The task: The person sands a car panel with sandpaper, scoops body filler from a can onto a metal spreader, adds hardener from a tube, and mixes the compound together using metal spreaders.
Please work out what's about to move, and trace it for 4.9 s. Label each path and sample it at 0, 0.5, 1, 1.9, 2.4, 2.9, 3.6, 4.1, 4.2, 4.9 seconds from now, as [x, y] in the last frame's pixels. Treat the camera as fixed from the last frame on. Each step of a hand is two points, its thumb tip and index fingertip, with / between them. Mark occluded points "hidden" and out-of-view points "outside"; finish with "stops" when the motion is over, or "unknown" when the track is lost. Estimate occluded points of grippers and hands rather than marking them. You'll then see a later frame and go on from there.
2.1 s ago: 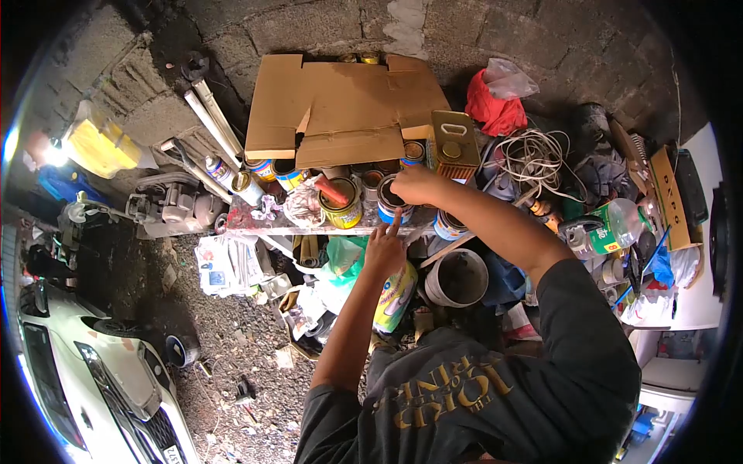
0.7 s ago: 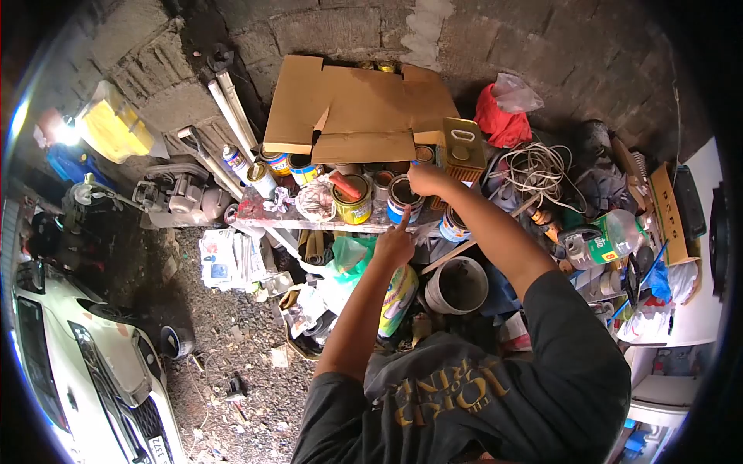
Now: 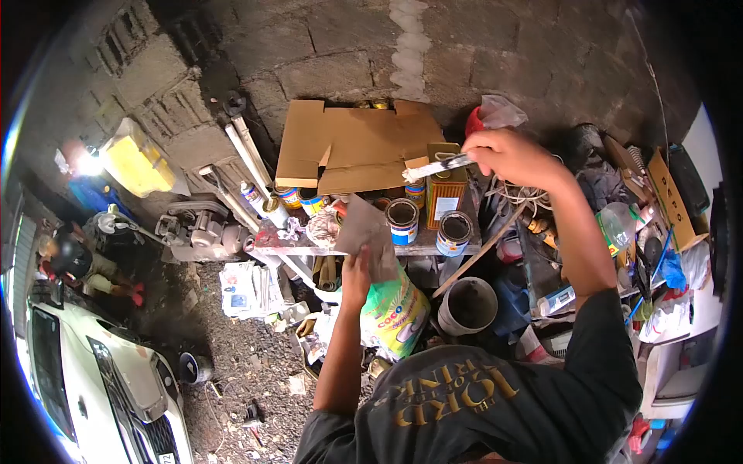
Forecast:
red hardener tube: [340, 208] [340, 208] [340, 208] [340, 208] [340, 208] [340, 208] [330, 211] [230, 405] [214, 414] [143, 411]
long narrow scooping blade: [439, 166] [467, 204] [468, 221] [465, 184] [423, 196] hidden hidden hidden hidden hidden
flat metal spreader: [381, 255] [390, 215] [409, 254] [399, 238] [361, 320] [381, 383] [285, 435] outside outside outside
flat metal spreader: [359, 223] [342, 174] [363, 194] [352, 200] [309, 317] [335, 395] [256, 440] outside stops
left hand: [367, 251]/[370, 247] [381, 228]/[360, 209] [375, 246]/[381, 227] [368, 233]/[368, 219] [337, 329]/[338, 325] [368, 398]/[363, 395] [269, 445]/[273, 440] outside outside outside
right hand: [475, 157]/[473, 163] [526, 202]/[510, 189] [534, 204]/[509, 195] [531, 187]/[521, 178] [445, 188]/[438, 180] [378, 205]/[374, 203] [329, 221]/[332, 217] [231, 402]/[235, 404] [217, 415]/[220, 416] [152, 419]/[151, 416]

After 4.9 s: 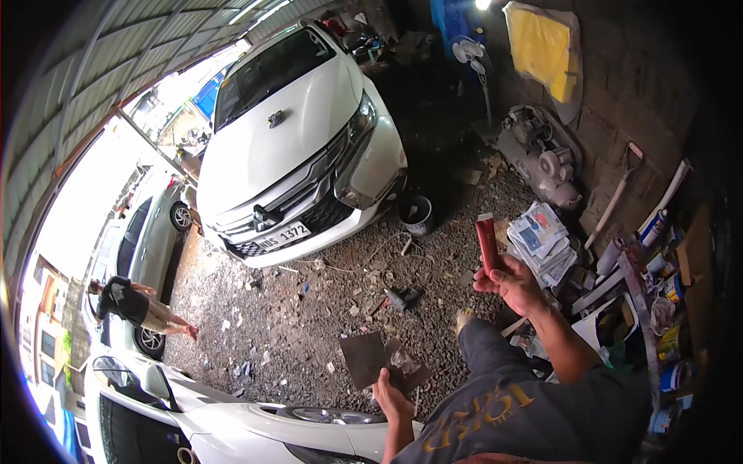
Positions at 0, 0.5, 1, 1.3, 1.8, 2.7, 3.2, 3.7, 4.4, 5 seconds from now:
red hardener tube: [489, 247] [500, 152] [524, 121] [519, 112] [508, 96] [522, 101] [510, 87] [509, 88] [510, 78] [503, 76]
flat metal spreader: [406, 368] [441, 213] [456, 143] [473, 127] [476, 110] [492, 111] [491, 100] [488, 102] [487, 103] [482, 88]
flat metal spreader: [363, 358] [412, 198] [434, 127] [460, 111] [468, 97] [480, 96] [480, 85] [476, 88] [476, 89] [470, 76]
left hand: [382, 369]/[385, 369] [421, 209]/[420, 213] [441, 136]/[441, 139] [461, 119]/[463, 122] [465, 101]/[469, 106] [478, 103]/[481, 107] [478, 91]/[483, 96] [474, 94]/[479, 98] [474, 95]/[479, 100] [469, 82]/[475, 87]
right hand: [495, 270]/[486, 261] [500, 155]/[496, 156] [525, 123]/[520, 127] [517, 114]/[515, 116] [509, 95]/[505, 99] [520, 101]/[519, 102] [509, 88]/[512, 92] [510, 86]/[512, 90] [508, 72]/[508, 75] [502, 77]/[501, 76]

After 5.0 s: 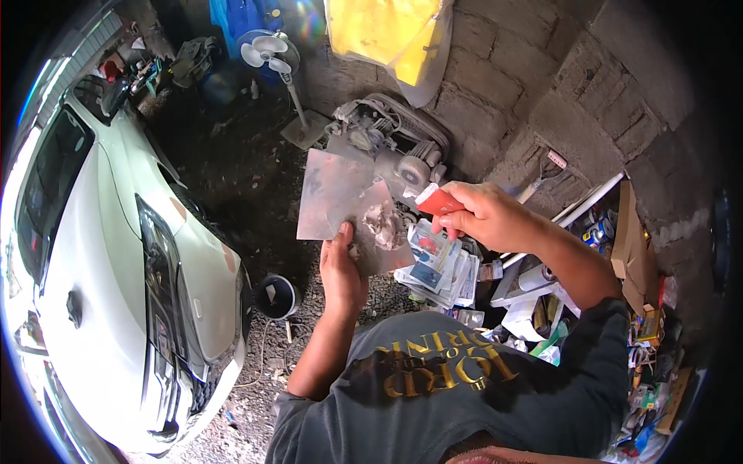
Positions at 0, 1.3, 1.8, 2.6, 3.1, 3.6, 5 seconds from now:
red hardener tube: [440, 203] [420, 207] [423, 209] [418, 210] [420, 211] [414, 220] [569, 277]
flat metal spreader: [377, 229] [376, 233] [378, 237] [375, 238] [374, 238] [374, 241] [464, 272]
flat metal spreader: [333, 193] [334, 192] [336, 195] [330, 193] [328, 192] [331, 195] [461, 226]
left hand: [343, 227]/[351, 217] [349, 227]/[358, 216] [348, 232]/[364, 223] [345, 231]/[362, 222] [341, 233]/[362, 231] [343, 237]/[359, 226] [455, 275]/[456, 252]
right hand: [446, 218]/[439, 207] [401, 219]/[410, 209] [408, 221]/[415, 208] [404, 226]/[410, 209] [402, 221]/[412, 213] [405, 231]/[413, 221] [553, 304]/[562, 302]

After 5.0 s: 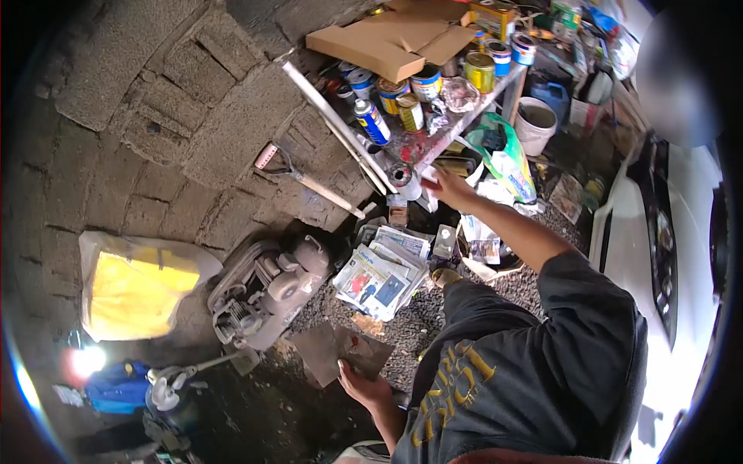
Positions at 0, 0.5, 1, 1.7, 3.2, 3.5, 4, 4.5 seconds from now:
flat metal spreader: [363, 351] [364, 322] [411, 401] outside outside outside outside outside
flat metal spreader: [316, 351] [320, 335] [368, 422] [382, 439] outside [360, 453] outside outside
left hand: [364, 364]/[341, 360] [367, 343]/[351, 338] [403, 418]/[400, 402] outside outside outside outside outside
right hand: [435, 194]/[435, 177] [436, 237]/[432, 230] [346, 402]/[350, 404] [387, 433]/[376, 441] [401, 451]/outside [374, 438]/[377, 463] outside [408, 457]/outside

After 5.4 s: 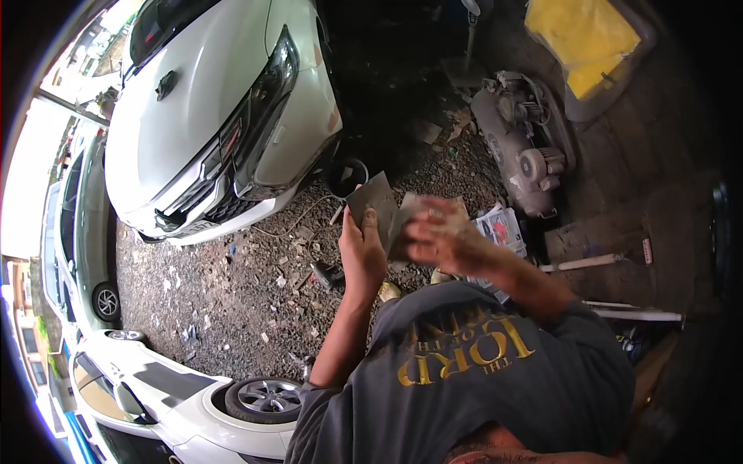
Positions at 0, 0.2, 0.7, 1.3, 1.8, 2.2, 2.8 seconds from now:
flat metal spreader: [373, 209] [357, 198] [376, 220] [370, 214] [381, 222] [367, 211] [360, 202]
flat metal spreader: [424, 226] [418, 238] [435, 201] [416, 245] [442, 193] [422, 211] [409, 230]
left hand: [370, 213]/[362, 192] [351, 209]/[347, 196] [361, 223]/[361, 211] [365, 216]/[351, 192] [367, 220]/[369, 208] [364, 216]/[359, 200] [358, 214]/[351, 197]
right hand: [421, 255]/[409, 252] [429, 258]/[411, 250] [446, 223]/[423, 216] [429, 263]/[413, 262] [442, 213]/[424, 202] [439, 227]/[419, 224] [420, 257]/[403, 243]

